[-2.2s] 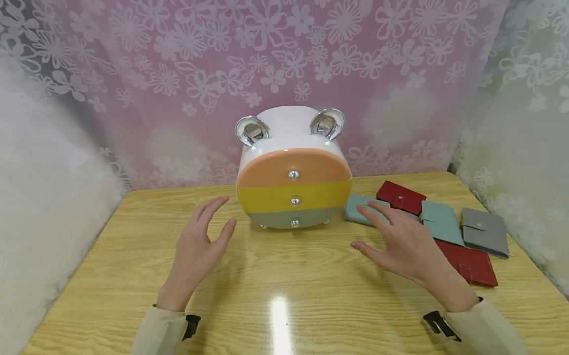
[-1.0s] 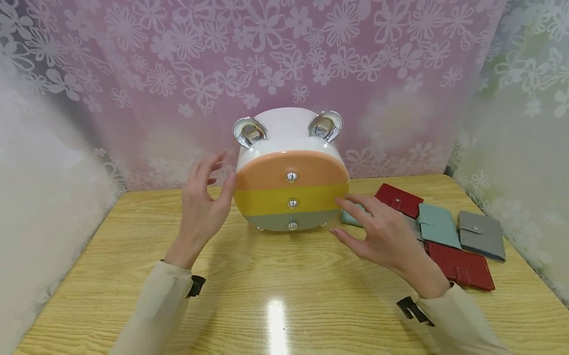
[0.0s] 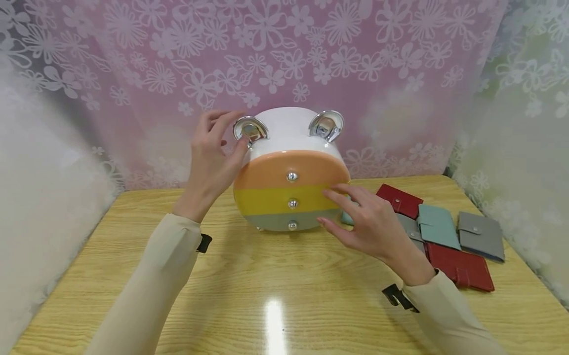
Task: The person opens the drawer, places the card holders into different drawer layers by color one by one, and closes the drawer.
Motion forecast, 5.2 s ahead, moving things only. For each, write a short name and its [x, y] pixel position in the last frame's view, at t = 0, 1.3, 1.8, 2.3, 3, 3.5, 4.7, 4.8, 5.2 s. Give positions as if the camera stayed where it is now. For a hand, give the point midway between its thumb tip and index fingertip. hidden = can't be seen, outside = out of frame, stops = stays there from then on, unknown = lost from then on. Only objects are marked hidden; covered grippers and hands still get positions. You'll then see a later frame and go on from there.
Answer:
left hand: [252, 127] [264, 126] stops
right hand: [327, 207] [300, 192] [292, 188] [292, 184] [292, 181] [294, 180] [294, 186] stops

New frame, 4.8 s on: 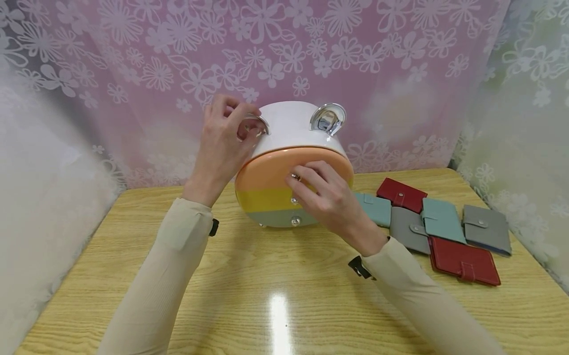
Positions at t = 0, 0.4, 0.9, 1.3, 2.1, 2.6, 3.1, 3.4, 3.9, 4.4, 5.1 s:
orange drawer with silver knob: [294, 171] [295, 173] [294, 174] [295, 175] [295, 176] [295, 178] [295, 179] [296, 180] [296, 181] [296, 182] [296, 186]
right hand: [294, 183] [294, 185] [293, 188] [293, 189] [293, 190] [294, 192] [294, 194] [295, 197] [295, 200] [295, 201] [295, 209]

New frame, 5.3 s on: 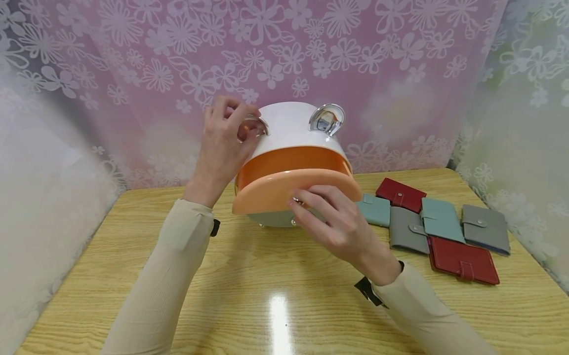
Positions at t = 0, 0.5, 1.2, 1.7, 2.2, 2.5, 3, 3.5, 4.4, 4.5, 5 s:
right hand: [295, 209] [296, 211] [298, 214] [299, 217] [300, 218] [307, 216] [323, 217] [336, 216] [367, 212] [370, 210] [385, 208]

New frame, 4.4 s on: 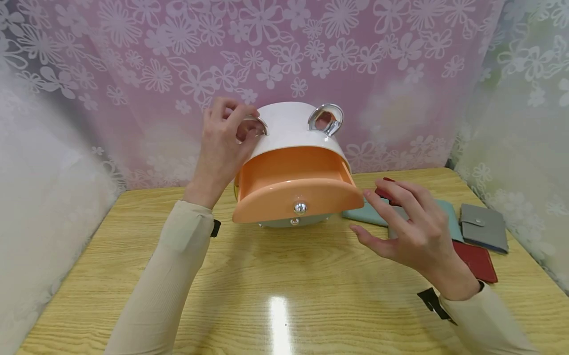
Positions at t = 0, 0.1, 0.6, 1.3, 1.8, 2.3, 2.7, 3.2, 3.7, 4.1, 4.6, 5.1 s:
red card holder: [471, 261] [471, 261] [471, 261] [471, 261] [471, 261] [471, 261] [471, 261] [471, 261] [448, 256] [448, 257] [451, 251] [454, 235]
right hand: [365, 211] [369, 210] [384, 207] [395, 213] [406, 221] [419, 231] [423, 243] [432, 256] [434, 256] [436, 255] [440, 250] [453, 235]

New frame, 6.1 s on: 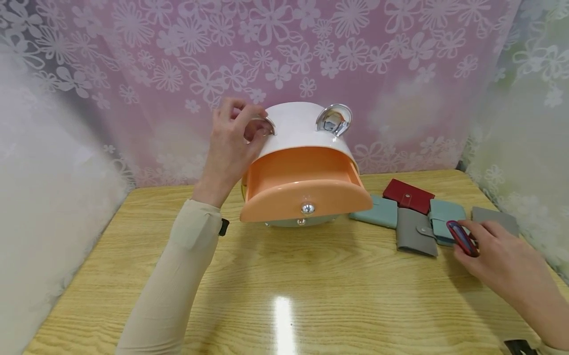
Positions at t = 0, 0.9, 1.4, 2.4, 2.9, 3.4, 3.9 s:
red card holder: [466, 240] [477, 244] [475, 243] [444, 213] [436, 205] [428, 194] [418, 185]
right hand: [463, 241] [483, 247] [479, 242] [464, 218] [460, 213] [458, 208] [451, 203]

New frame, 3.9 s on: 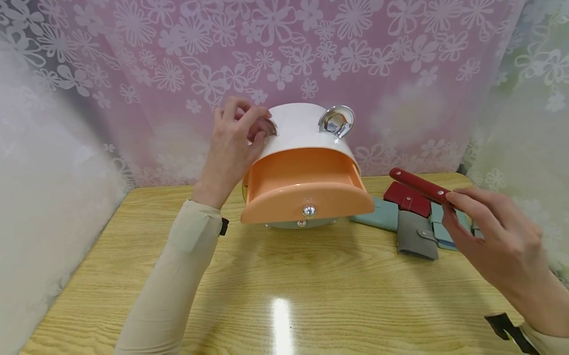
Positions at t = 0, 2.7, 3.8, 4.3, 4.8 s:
red card holder: [423, 187] [374, 178] [345, 172] [339, 169] [334, 173]
right hand: [455, 206] [411, 204] [377, 190] [374, 182] [366, 179]

